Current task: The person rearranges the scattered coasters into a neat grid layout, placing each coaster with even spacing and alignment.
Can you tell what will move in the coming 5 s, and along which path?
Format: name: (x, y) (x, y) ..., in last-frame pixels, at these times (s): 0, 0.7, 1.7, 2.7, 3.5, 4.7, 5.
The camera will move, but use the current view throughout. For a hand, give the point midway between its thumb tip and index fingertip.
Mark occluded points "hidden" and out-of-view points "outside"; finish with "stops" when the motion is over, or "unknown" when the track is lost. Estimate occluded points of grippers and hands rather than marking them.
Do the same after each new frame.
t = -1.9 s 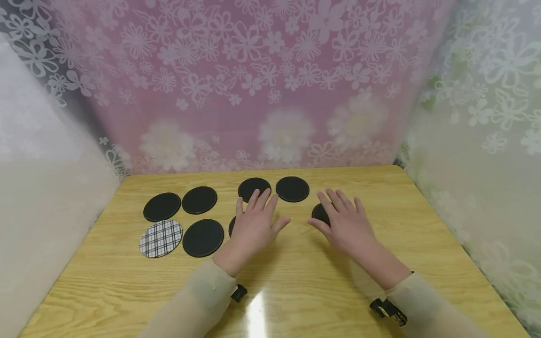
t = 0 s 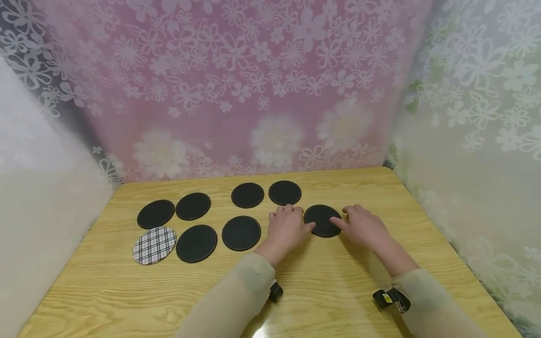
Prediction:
round black coaster: (322, 221) (323, 221) (333, 221) stops
left hand: (313, 219) (314, 222) (325, 223) (324, 226) (325, 226) (287, 194) (283, 193)
right hand: (343, 216) (343, 220) (355, 220) (354, 222) (355, 223) (324, 190) (318, 188)

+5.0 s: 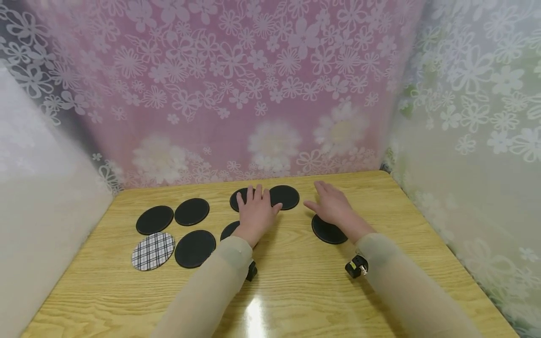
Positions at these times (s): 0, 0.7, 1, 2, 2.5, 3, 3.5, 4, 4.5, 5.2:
round black coaster: (283, 197) (283, 197) (283, 197) (284, 198) (284, 198) (285, 196) (284, 196) (290, 194) (299, 194) (311, 197)
left hand: (281, 197) (279, 200) (279, 201) (279, 202) (279, 203) (279, 201) (277, 200) (283, 195) (292, 196) (302, 200)
right hand: (316, 191) (306, 194) (305, 199) (303, 201) (303, 201) (304, 205) (304, 196) (310, 194) (320, 194) (331, 195)

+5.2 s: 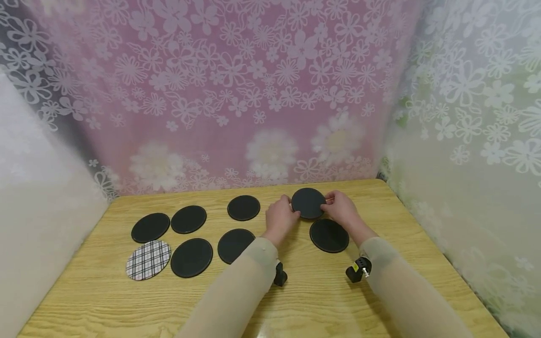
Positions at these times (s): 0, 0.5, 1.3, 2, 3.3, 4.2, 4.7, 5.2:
left hand: (300, 207) (304, 209) (309, 211) (312, 212) (312, 210) (312, 210) (302, 205) (281, 206)
right hand: (328, 202) (331, 203) (336, 203) (336, 204) (337, 205) (339, 204) (331, 201) (312, 204)

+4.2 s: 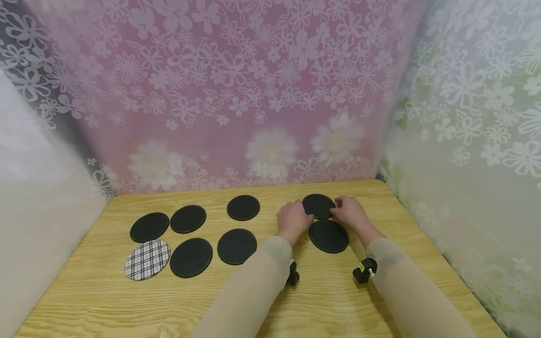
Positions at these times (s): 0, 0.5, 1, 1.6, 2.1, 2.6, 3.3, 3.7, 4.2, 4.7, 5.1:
left hand: (312, 211) (302, 205) (281, 207) (256, 219) (240, 229) (234, 239) (231, 248) stops
right hand: (338, 204) (331, 201) (312, 204) (290, 213) (272, 225) (263, 234) (263, 243) (262, 246) stops

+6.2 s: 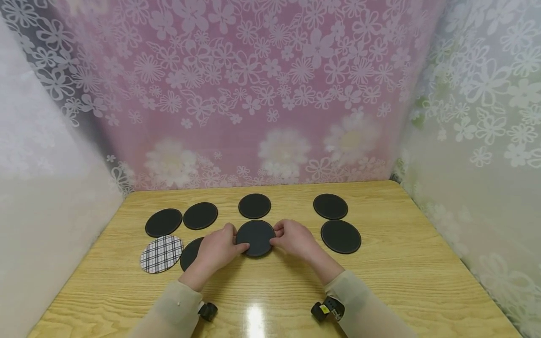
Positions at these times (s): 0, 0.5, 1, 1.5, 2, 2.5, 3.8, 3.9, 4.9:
round black coaster: (255, 238) (268, 231) (281, 225) (291, 225) (296, 228) (298, 232) (301, 237) stops
left hand: (249, 242) (260, 237) (273, 229) (282, 229) (287, 233) (289, 238) stops
right hand: (278, 235) (289, 227) (302, 221) (311, 220) (316, 224) (319, 228) stops

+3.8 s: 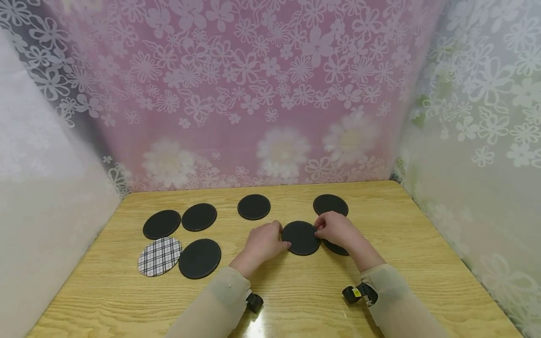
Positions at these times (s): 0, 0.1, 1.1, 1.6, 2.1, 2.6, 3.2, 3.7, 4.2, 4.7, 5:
left hand: (291, 239) (292, 239) (293, 239) (293, 239) (292, 233) (285, 224) (269, 214) (257, 208) (249, 206) stops
right hand: (320, 231) (320, 232) (320, 231) (320, 231) (319, 228) (309, 218) (297, 213) (289, 208) (281, 203) (277, 202) (275, 201)

